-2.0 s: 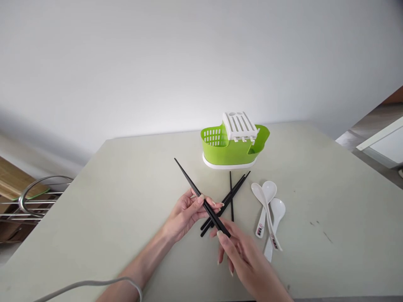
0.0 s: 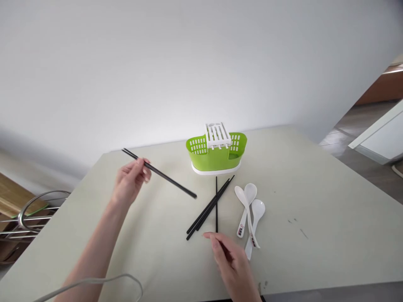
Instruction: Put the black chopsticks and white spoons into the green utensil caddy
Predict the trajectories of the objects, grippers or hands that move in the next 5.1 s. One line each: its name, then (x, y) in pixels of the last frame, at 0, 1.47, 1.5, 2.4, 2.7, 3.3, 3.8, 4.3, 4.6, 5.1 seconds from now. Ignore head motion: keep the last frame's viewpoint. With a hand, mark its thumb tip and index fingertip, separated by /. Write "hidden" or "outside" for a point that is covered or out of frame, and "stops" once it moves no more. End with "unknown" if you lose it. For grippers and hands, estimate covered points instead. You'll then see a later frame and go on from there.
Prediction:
pair of black chopsticks: (159, 174) (190, 135) (189, 135) (190, 139) stops
pair of black chopsticks: (209, 206) (209, 206) (209, 206) (209, 207) (209, 206) (200, 207) (181, 216) (193, 228) stops
left hand: (144, 156)/(149, 165) (193, 129)/(189, 138) (193, 129)/(188, 138) (210, 202)/(206, 203) (212, 205)/(205, 212) (204, 208)/(195, 218) (181, 209)/(177, 223) (186, 218)/(189, 227) (167, 207)/(177, 210) (170, 203)/(180, 206)
right hand: (214, 239)/(201, 239) (206, 250)/(196, 253) (206, 250)/(196, 252) (206, 253)/(196, 255) (206, 254)/(197, 256) (206, 254)/(196, 255) (213, 250)/(204, 237) (207, 255)/(197, 244) (207, 258)/(195, 244) (209, 257)/(196, 248)

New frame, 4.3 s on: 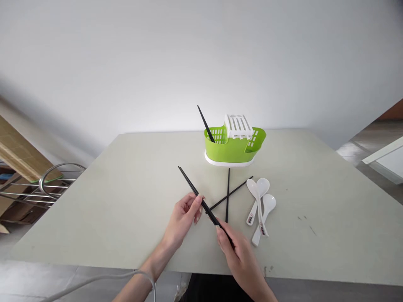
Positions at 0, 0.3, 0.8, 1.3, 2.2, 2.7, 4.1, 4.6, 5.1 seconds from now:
pair of black chopsticks: (205, 206) (203, 208) (206, 208) (205, 201) (188, 159) (189, 115) (207, 127) stops
pair of black chopsticks: (228, 195) (228, 195) (228, 195) (228, 195) (228, 195) (228, 195) (228, 195) (205, 180) (195, 167)
left hand: (203, 195)/(202, 205) (185, 182)/(192, 188) (189, 179)/(195, 185) (189, 173)/(190, 186) (172, 139)/(172, 151) (177, 96)/(178, 106) (212, 150)/(206, 152) (200, 188)/(205, 185) (200, 170)/(198, 172)
right hand: (219, 231)/(208, 222) (219, 233)/(207, 221) (222, 231)/(208, 225) (225, 228)/(212, 224) (227, 229)/(216, 219) (227, 228)/(214, 222) (222, 229)/(211, 231) stops

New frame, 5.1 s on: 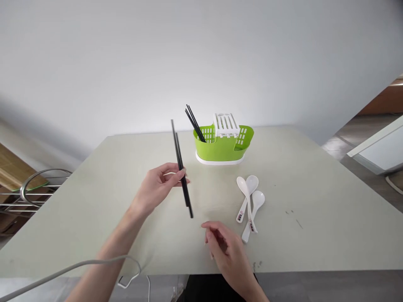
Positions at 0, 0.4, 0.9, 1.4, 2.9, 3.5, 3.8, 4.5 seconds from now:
pair of black chopsticks: (181, 169) (191, 192) (192, 197) (194, 200) (170, 174) (187, 119) (191, 124) (193, 127)
left hand: (187, 172)/(185, 174) (189, 184)/(189, 188) (190, 191)/(191, 193) (195, 196)/(195, 200) (158, 159)/(158, 163) (184, 104)/(180, 109) (189, 113)/(187, 117) (194, 121)/(191, 125)
right hand: (208, 232)/(200, 231) (218, 224)/(211, 207) (217, 226)/(207, 213) (216, 227)/(204, 215) (218, 228)/(210, 211) (214, 230)/(202, 220) (212, 231)/(201, 223) (208, 231)/(199, 229)

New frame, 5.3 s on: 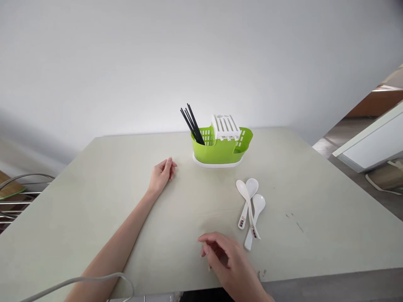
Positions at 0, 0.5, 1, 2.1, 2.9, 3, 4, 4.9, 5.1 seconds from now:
white soup spoon: (249, 206) (249, 207) (250, 207) (193, 130) (193, 138) stops
white soup spoon: (247, 202) (247, 202) (247, 202) (247, 202) (247, 202) (247, 202) (247, 200) (205, 124) (201, 133)
left hand: (173, 157)/(176, 168) (176, 160)/(178, 171) (178, 162)/(179, 173) (177, 163)/(179, 175) stops
right hand: (205, 248)/(197, 247) (245, 188)/(243, 184) (244, 183)/(243, 189) (197, 124)/(189, 122) (190, 135)/(189, 129) (202, 152)/(199, 150) (248, 181)/(252, 185) (209, 98)/(213, 106) (200, 116)/(204, 121)

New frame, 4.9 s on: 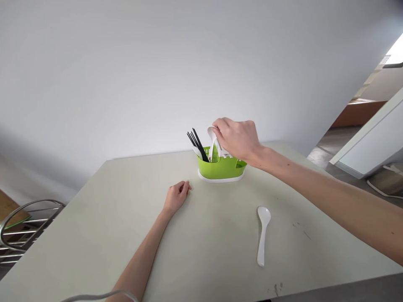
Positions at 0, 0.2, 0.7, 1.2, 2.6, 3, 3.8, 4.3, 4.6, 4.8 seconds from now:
white soup spoon: (212, 145) (209, 152) (201, 156) (201, 157) (201, 157) (201, 157) (201, 157) (201, 157) hidden hidden
white soup spoon: (263, 235) (263, 235) (263, 235) (263, 235) (264, 222) (245, 209) (222, 155) (213, 153) (206, 158) (206, 159)
right hand: (215, 126)/(217, 130) (208, 139)/(211, 142) (207, 153)/(203, 155) (204, 164)/(203, 160) (250, 214)/(237, 204) (226, 208)/(222, 193) (215, 136)/(211, 140) (210, 144)/(206, 145) (208, 156)/(205, 157) (207, 159)/(207, 160)

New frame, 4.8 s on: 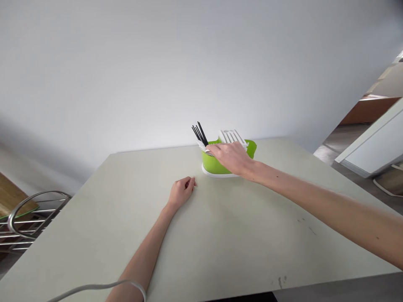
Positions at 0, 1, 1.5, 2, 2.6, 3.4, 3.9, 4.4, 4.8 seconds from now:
left hand: (194, 178)/(195, 188) (195, 178)/(195, 189) (195, 178)/(195, 189) (204, 156)/(203, 147) (214, 148)/(220, 147) (206, 151)/(213, 141) (178, 176)/(179, 173) (165, 184)/(167, 182) (151, 189)/(154, 187)
right hand: (212, 152)/(211, 153) (235, 156)/(228, 145) (244, 170)/(246, 154) (245, 176)/(246, 157) (247, 175)/(248, 156) (250, 174)/(248, 155) (250, 174)/(248, 155) (246, 174)/(248, 157) (248, 174)/(254, 158)

